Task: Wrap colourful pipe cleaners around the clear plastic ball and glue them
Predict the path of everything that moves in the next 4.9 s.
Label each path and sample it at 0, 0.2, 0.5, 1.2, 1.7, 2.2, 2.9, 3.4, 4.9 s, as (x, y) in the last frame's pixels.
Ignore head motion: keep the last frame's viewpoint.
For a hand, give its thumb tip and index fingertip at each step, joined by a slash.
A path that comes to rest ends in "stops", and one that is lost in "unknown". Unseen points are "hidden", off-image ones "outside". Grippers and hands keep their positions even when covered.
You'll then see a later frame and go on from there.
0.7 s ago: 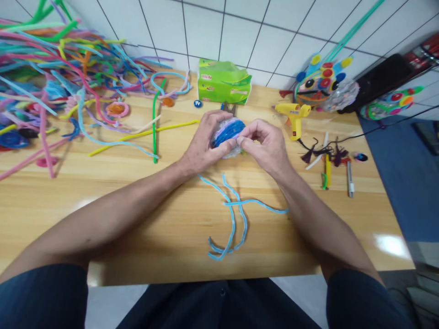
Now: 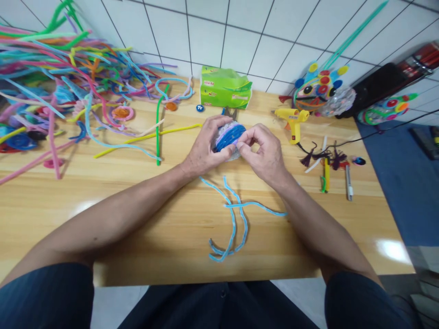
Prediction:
yellow hot glue gun: (293, 120) (293, 120) (293, 120) (293, 120) (293, 120) (293, 120) (293, 120) (293, 120) (277, 143)
right hand: (239, 145)/(241, 147) (239, 145)/(240, 148) (239, 145)/(239, 147) (237, 144)/(238, 147) (289, 111)/(290, 123) (239, 150)/(237, 144) (238, 150)/(237, 143) (334, 113)/(324, 130) (260, 153)/(266, 155)

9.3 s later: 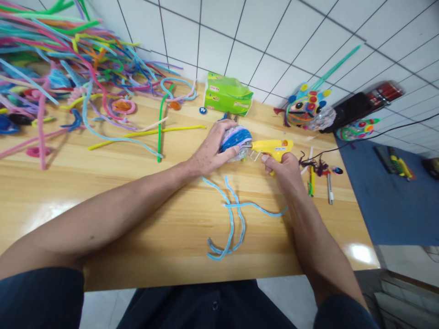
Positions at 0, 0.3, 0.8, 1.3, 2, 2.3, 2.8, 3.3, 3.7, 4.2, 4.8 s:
yellow hot glue gun: (274, 148) (274, 149) (274, 149) (276, 149) (274, 149) (276, 150) (276, 149) (276, 149) (277, 150) (287, 147) (289, 123)
right hand: (260, 156)/(264, 159) (258, 157)/(263, 158) (259, 158)/(264, 158) (262, 159)/(265, 159) (262, 161)/(264, 161) (263, 159)/(263, 158) (263, 159)/(263, 158) (263, 160)/(262, 159) (263, 159)/(263, 159) (268, 155)/(272, 156) (281, 132)/(288, 128)

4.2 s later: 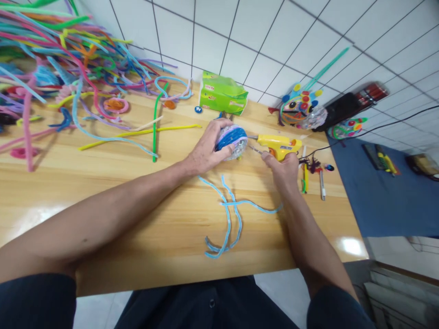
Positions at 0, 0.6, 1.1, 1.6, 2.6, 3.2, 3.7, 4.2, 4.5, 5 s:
yellow hot glue gun: (281, 146) (283, 123) stops
left hand: (234, 150)/(234, 126) (233, 149)/(233, 125) (232, 147)/(231, 125) (235, 147)/(232, 125) (234, 149)/(231, 124) (235, 151)/(230, 125) (234, 149)/(230, 125) (235, 159)/(237, 125) (238, 159)/(238, 125) (233, 159)/(237, 125)
right hand: (263, 154)/(267, 156) (275, 131)/(282, 128) (261, 149)/(257, 152) (250, 145)/(253, 149) (240, 152)/(239, 155) (240, 152)/(240, 157) (239, 152)/(239, 156) (241, 150)/(241, 155) stops

